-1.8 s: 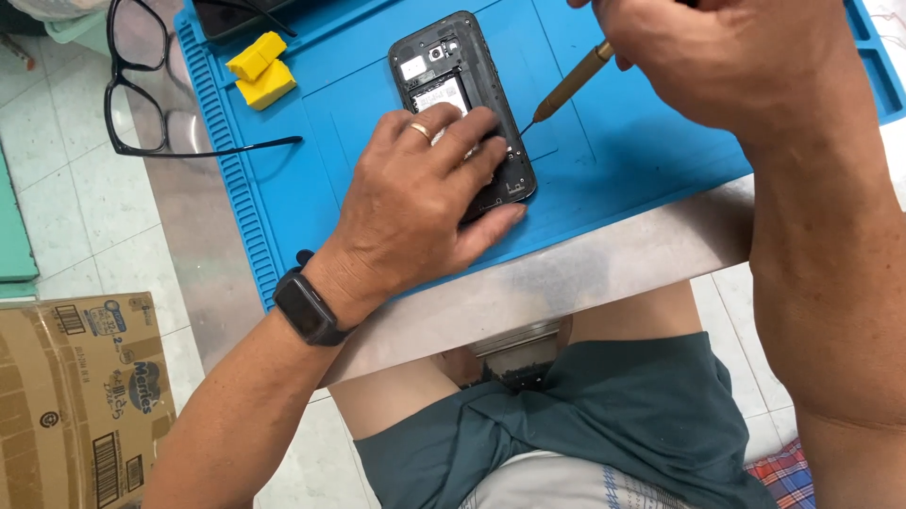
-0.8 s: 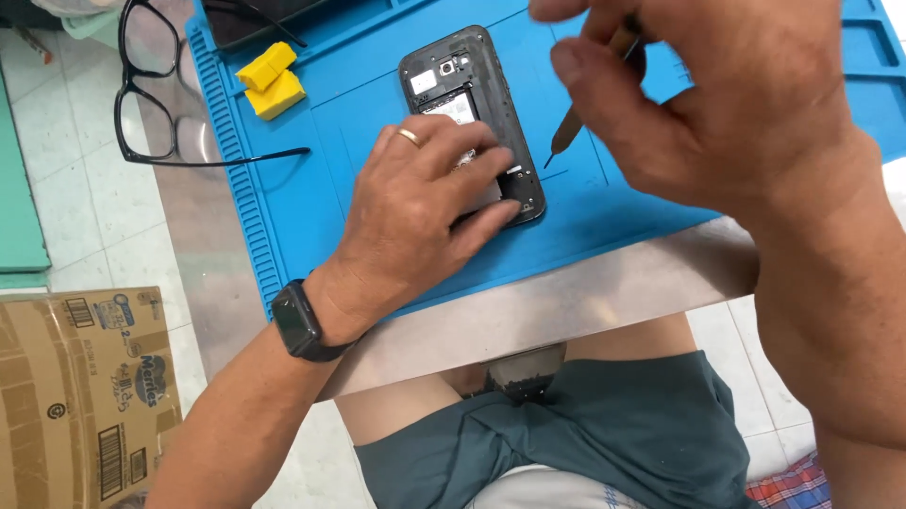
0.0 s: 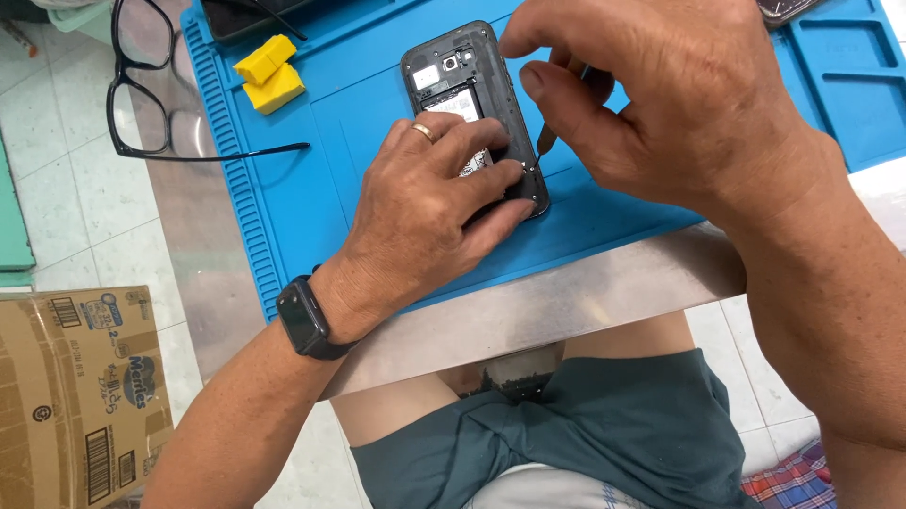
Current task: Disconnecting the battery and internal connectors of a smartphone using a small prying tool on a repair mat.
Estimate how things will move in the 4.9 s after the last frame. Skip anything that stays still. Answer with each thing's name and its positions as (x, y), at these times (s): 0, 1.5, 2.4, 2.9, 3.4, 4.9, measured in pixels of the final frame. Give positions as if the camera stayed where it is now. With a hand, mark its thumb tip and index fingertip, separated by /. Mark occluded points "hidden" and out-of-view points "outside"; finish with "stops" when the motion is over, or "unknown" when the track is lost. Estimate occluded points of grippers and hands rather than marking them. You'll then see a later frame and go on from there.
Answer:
thin gold-handled prying tool: (565, 102) (563, 97) (563, 106) (548, 130) (546, 113) (651, 116)
left hand: (531, 197)/(513, 172) (529, 195)/(514, 172) (532, 197)/(529, 146) (455, 118)/(453, 70) (457, 120)/(449, 67) (533, 202)/(513, 114)
right hand: (546, 51)/(527, 61) (546, 47)/(519, 62) (544, 79)/(496, 80) (513, 115)/(479, 69) (540, 91)/(468, 63) (691, 21)/(687, 4)

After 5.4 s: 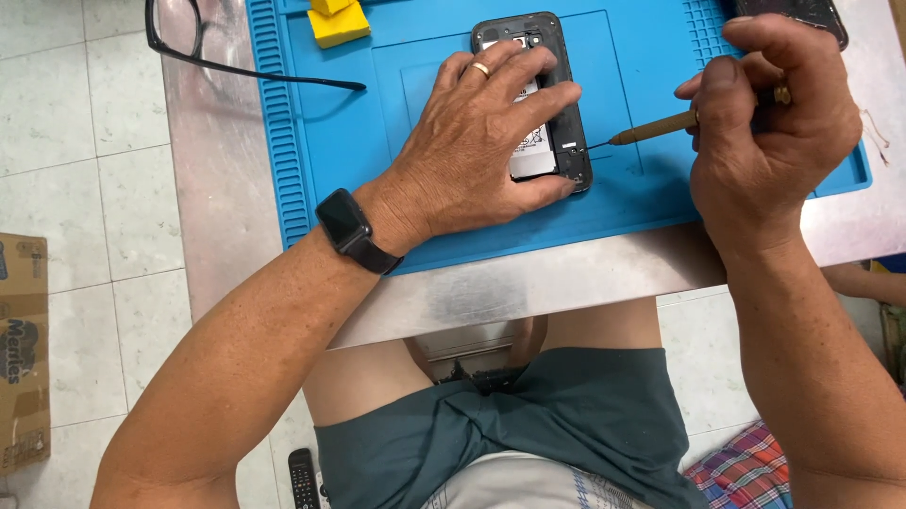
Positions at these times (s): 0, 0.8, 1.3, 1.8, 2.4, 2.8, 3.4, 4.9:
thin gold-handled prying tool: (687, 122) (681, 126) (661, 131) (666, 128) (665, 129) (663, 130) (644, 106) (637, 65)
right hand: (728, 52)/(733, 35) (716, 62)/(723, 45) (681, 85)/(672, 72) (701, 70)/(688, 63) (699, 72)/(683, 65) (689, 74)/(677, 67) (599, 74)/(621, 34) (625, 13)/(666, 37)

